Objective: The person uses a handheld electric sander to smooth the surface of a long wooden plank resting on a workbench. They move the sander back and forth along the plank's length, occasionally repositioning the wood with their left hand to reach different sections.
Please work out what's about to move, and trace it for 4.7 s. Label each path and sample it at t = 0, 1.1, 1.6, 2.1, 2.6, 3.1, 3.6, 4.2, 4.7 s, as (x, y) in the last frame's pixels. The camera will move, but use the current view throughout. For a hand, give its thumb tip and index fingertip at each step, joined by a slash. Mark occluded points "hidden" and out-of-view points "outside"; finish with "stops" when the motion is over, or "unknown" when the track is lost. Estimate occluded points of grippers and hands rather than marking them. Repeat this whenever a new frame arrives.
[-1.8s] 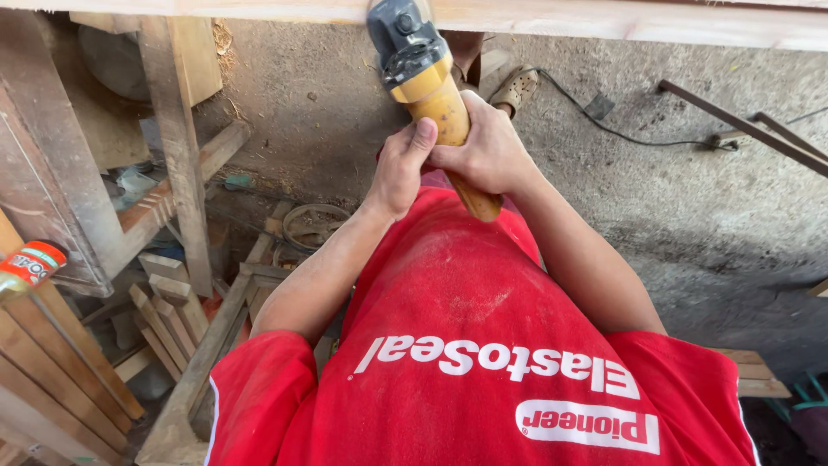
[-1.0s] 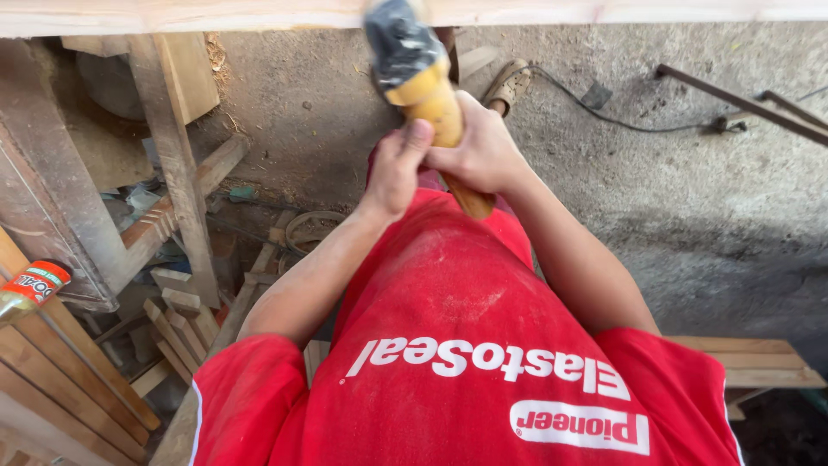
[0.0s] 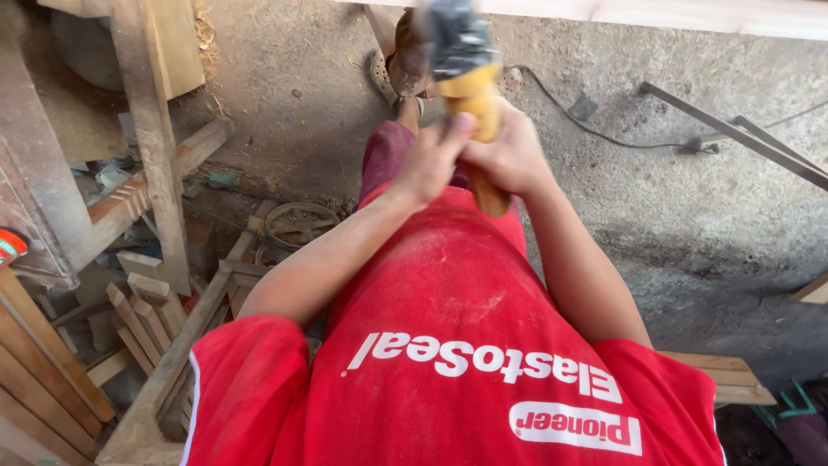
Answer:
yellow handheld electric sander: (470, 93) (376, 55) (501, 60) (578, 46) (433, 47) (362, 69) (382, 64) (469, 68) (448, 60)
left hand: (465, 109)/(486, 115) (369, 75)/(405, 70) (494, 72)/(514, 83) (585, 62)/(561, 94) (425, 72)/(450, 76) (356, 92)/(388, 99) (374, 81)/(399, 98) (461, 85)/(470, 92) (437, 73)/(457, 90)
right hand: (457, 140)/(463, 113) (375, 104)/(386, 72) (477, 99)/(488, 77) (554, 84)/(555, 69) (414, 103)/(418, 72) (353, 121)/(371, 84) (371, 111)/(391, 79) (442, 110)/(451, 75) (427, 108)/(440, 75)

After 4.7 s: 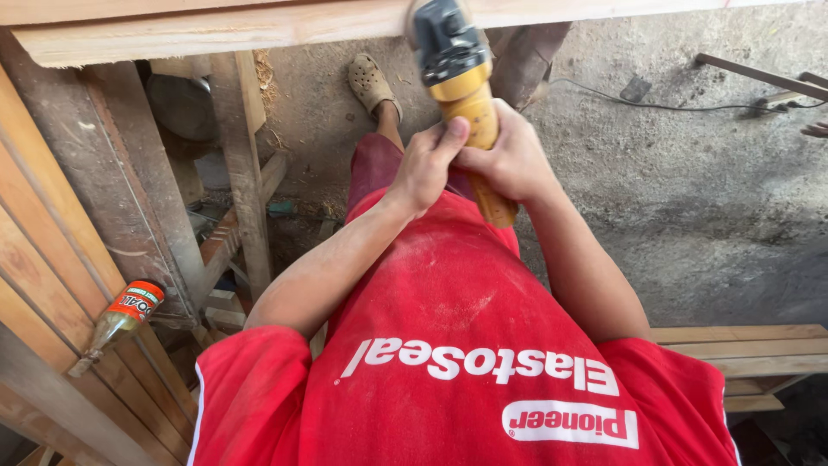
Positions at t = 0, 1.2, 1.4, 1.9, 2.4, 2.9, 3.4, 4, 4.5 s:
yellow handheld electric sander: (467, 101) (398, 113) (448, 111) (557, 95) (413, 112) (354, 102) (467, 94) (339, 81) (399, 81)
left hand: (458, 117)/(478, 123) (393, 133)/(419, 129) (441, 127)/(462, 133) (558, 109)/(551, 126) (408, 135)/(433, 126) (344, 121)/(380, 115) (464, 114)/(474, 122) (330, 105)/(370, 106) (397, 99)/(422, 104)
right hand: (453, 151)/(461, 115) (394, 165)/(415, 131) (437, 159)/(458, 131) (537, 139)/(543, 111) (410, 160)/(419, 122) (353, 152)/(376, 116) (450, 142)/(452, 109) (342, 133)/(357, 99) (389, 130)/(394, 101)

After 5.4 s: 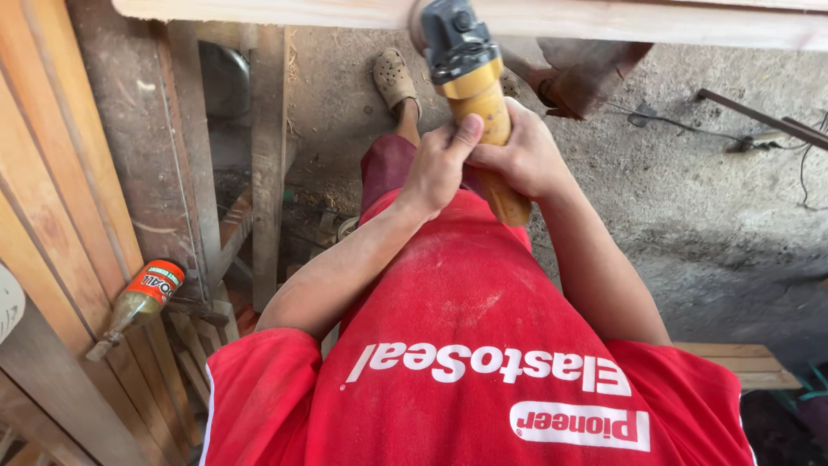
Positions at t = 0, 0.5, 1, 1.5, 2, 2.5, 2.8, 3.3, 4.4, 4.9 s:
yellow handheld electric sander: (475, 98) (598, 102) (495, 86) (651, 99) (561, 92) (535, 92) (583, 96) (590, 88) (770, 187) (690, 218)
left hand: (474, 114)/(489, 123) (599, 115)/(579, 118) (495, 104)/(499, 99) (648, 108)/(613, 118) (563, 109)/(560, 112) (537, 108)/(535, 115) (582, 110)/(569, 123) (587, 107)/(575, 112) (696, 186)/(750, 167) (571, 14)/outside
right hand: (465, 147)/(470, 114) (574, 137)/(575, 111) (482, 134)/(496, 102) (627, 126)/(630, 101) (540, 137)/(551, 107) (520, 137)/(533, 107) (564, 137)/(568, 109) (573, 139)/(579, 106) (760, 202)/(749, 171) (693, 222)/(681, 199)

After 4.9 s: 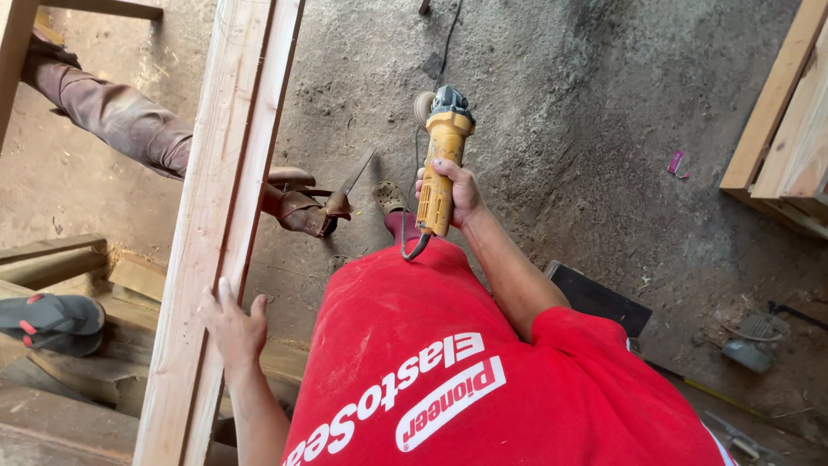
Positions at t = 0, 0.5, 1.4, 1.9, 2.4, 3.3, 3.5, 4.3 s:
yellow handheld electric sander: (442, 155) (450, 149) (458, 156) (458, 155) (452, 153) (332, 155) (282, 207) (252, 388)
left hand: (265, 298)/(224, 279) (282, 301)/(243, 283) (272, 303)/(235, 287) (269, 303)/(233, 286) (268, 299)/(231, 283) (369, 270)/(367, 229) (346, 282)/(345, 258) (276, 417)/(291, 382)
right hand: (437, 163)/(426, 163) (445, 153)/(433, 154) (453, 157)/(441, 160) (453, 157)/(439, 159) (448, 157)/(435, 155) (338, 192)/(331, 180) (293, 240)/(286, 223) (276, 406)/(268, 386)

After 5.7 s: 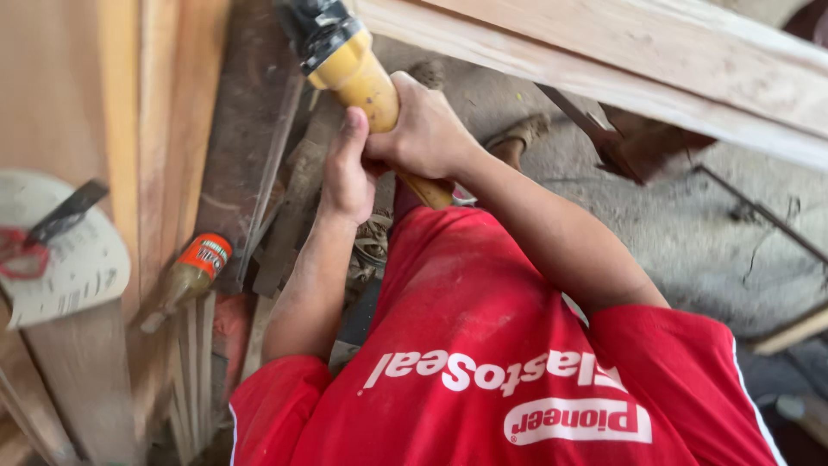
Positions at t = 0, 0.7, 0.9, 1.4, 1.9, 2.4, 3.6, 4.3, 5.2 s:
yellow handheld electric sander: (362, 83) (570, 156) (610, 164) (511, 140) (625, 168) (607, 166) (554, 159) (571, 149) (538, 148)
left hand: (349, 118)/(385, 103) (563, 173)/(564, 178) (610, 179)/(598, 181) (507, 163)/(517, 160) (618, 181)/(614, 185) (597, 182)/(593, 182) (550, 173)/(554, 168) (569, 168)/(570, 167) (533, 167)/(539, 162)
right hand: (363, 140)/(392, 108) (552, 191)/(560, 164) (590, 192)/(597, 169) (506, 182)/(521, 150) (601, 194)/(613, 172) (589, 197)/(602, 167) (541, 194)/(556, 167) (556, 187)/(574, 162) (520, 189)/(536, 163)

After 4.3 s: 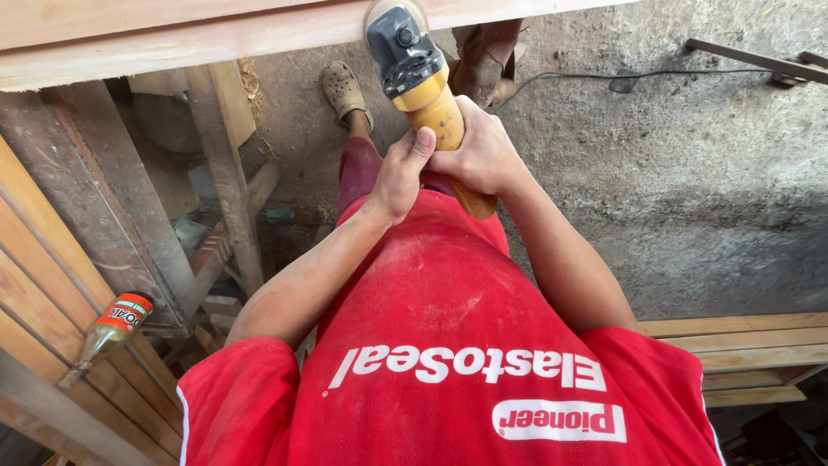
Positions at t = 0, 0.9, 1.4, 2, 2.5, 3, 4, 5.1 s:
yellow handheld electric sander: (431, 109) (395, 118) (392, 119) (144, 149) (206, 133) (335, 108) (118, 136) (414, 119)
left hand: (424, 131)/(451, 127) (384, 141)/(415, 132) (385, 140)/(416, 129) (126, 171)/(195, 137) (196, 155)/(265, 131) (332, 128)/(374, 120) (104, 157)/(171, 132) (410, 141)/(439, 131)
right hand: (424, 155)/(445, 121) (390, 169)/(406, 134) (380, 166)/(384, 133) (151, 196)/(156, 160) (210, 182)/(215, 148) (326, 156)/(332, 124) (134, 178)/(144, 144) (402, 168)/(404, 139)

